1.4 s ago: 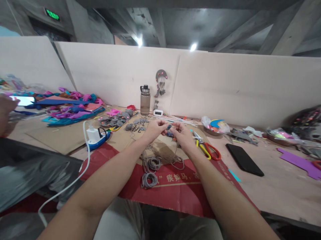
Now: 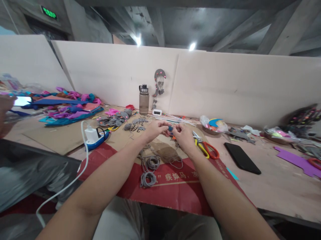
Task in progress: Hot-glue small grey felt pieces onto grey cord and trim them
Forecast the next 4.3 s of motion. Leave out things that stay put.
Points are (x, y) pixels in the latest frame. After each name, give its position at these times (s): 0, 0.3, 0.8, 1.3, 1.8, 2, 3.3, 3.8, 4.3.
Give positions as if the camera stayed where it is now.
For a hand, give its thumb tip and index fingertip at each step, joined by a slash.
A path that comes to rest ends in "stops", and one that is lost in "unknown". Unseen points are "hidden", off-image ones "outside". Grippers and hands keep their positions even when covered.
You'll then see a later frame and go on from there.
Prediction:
small teal and grey felt piece: (170, 129) (170, 130) (168, 128) (170, 129) (167, 127) (157, 119) (149, 118) (136, 113) hidden
left hand: (170, 129)/(172, 128) (169, 132)/(171, 131) (166, 129)/(167, 129) (170, 130)/(171, 131) (165, 129)/(166, 130) (156, 121)/(157, 120) (148, 117)/(147, 118) (135, 113)/(135, 112) unknown
right hand: (174, 129)/(173, 131) (172, 130)/(171, 132) (171, 128)/(170, 128) (173, 129)/(172, 130) (171, 129)/(169, 127) (168, 130)/(165, 131) unknown

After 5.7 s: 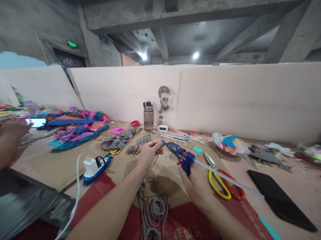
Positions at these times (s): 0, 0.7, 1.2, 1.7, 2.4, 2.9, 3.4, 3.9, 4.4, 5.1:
small teal and grey felt piece: (163, 143) (163, 144) (164, 145) (163, 144) (162, 143) (164, 146) (160, 142) (166, 148) (171, 152) (171, 153)
blue hot glue gun: (182, 155) (181, 157) (182, 156) (180, 157) (181, 157) (181, 157) (182, 160) (183, 162) (173, 161) (173, 161)
left hand: (163, 143)/(162, 145) (163, 143)/(163, 146) (164, 144)/(163, 146) (162, 143)/(162, 145) (162, 142)/(162, 145) (164, 144)/(163, 148) (161, 141)/(159, 143) (166, 149)/(168, 149) (170, 152)/(170, 148) (170, 152)/(171, 152)

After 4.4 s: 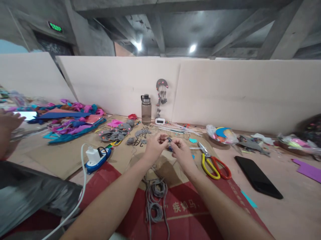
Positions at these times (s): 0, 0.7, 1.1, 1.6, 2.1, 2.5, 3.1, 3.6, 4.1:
small teal and grey felt piece: (170, 141) (170, 141) (169, 142) (171, 144) (173, 146) (173, 147) (173, 148) (170, 144) (174, 147)
left hand: (169, 141)/(168, 137) (169, 140)/(169, 141) (169, 140)/(169, 141) (171, 142)/(170, 142) (173, 145)/(173, 144) (174, 145)/(173, 145) (174, 148)/(175, 146) (171, 143)/(169, 143) (175, 147)/(174, 148)
right hand: (171, 142)/(173, 143) (172, 143)/(169, 147) (172, 143)/(171, 147) (174, 142)/(173, 144) (177, 145)/(176, 148) (176, 145)/(176, 147) (176, 148)/(176, 150) (174, 146)/(173, 143) (176, 146)/(175, 147)

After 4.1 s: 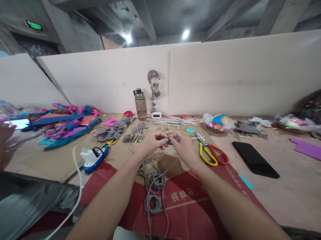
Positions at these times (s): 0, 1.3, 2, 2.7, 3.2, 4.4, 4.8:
small teal and grey felt piece: (169, 139) (150, 124) (153, 126) (155, 128) (155, 128) (154, 127) (152, 125)
blue hot glue gun: hidden (176, 143) (170, 131) (169, 132) (168, 133) (169, 133) (177, 131)
left hand: (170, 140)/(169, 140) (151, 125)/(150, 125) (153, 127)/(153, 129) (155, 128)/(155, 130) (156, 128)/(155, 131) (154, 128)/(153, 129) (152, 127)/(151, 127)
right hand: (171, 138)/(170, 139) (181, 148)/(182, 148) (170, 139)/(168, 137) (168, 140)/(167, 136) (168, 140)/(167, 136) (168, 140)/(167, 137) (173, 137)/(172, 139)

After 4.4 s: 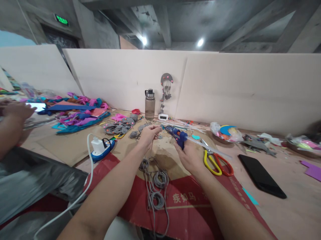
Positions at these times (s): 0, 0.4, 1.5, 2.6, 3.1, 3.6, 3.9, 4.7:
small teal and grey felt piece: (162, 127) (161, 125) (170, 132) (174, 140) (170, 137) (170, 134) (171, 135) (173, 137)
blue hot glue gun: (177, 135) (185, 135) (172, 141) stops
left hand: (163, 128)/(161, 129) (162, 127)/(159, 127) (169, 133)/(170, 132) (172, 140)/(172, 142) (168, 137)/(169, 139) (169, 133)/(169, 135) (170, 133)/(169, 134) (171, 136)/(170, 136)
right hand: (176, 141)/(175, 139) (180, 140)/(179, 141) (174, 132)/(173, 135) (174, 135)/(173, 137) (174, 136)/(173, 136) stops

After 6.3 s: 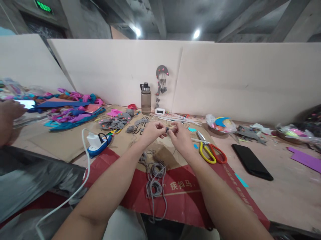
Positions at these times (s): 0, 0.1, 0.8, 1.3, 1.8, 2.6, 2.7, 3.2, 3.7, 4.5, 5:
small teal and grey felt piece: (167, 130) (167, 128) (168, 131) (170, 132) (169, 131) (142, 118) (140, 118) (142, 117) (154, 120) (151, 120) (156, 122)
grey cord: (157, 173) (157, 172) (157, 172) (157, 171) (156, 171) (156, 168) (156, 169) (155, 165) (157, 168) stops
blue hot glue gun: hidden hidden hidden hidden (194, 144) (194, 144) (194, 144) (182, 139) (177, 137) (177, 107) (177, 124)
left hand: (167, 130)/(166, 130) (166, 129)/(165, 129) (169, 131)/(168, 131) (171, 132)/(171, 131) (170, 133)/(169, 134) (143, 118)/(143, 119) (140, 117)/(140, 118) (142, 116)/(143, 116) (156, 120)/(155, 122) (153, 120)/(151, 123) (157, 122)/(156, 124)
right hand: (170, 131)/(170, 125) (169, 131)/(170, 125) (171, 130)/(169, 130) (173, 132)/(172, 134) (172, 132)/(170, 134) (164, 131)/(161, 134) (164, 132)/(159, 135) (170, 132)/(169, 137) (178, 142)/(179, 139) (170, 112)/(172, 111) (175, 131)/(174, 132)

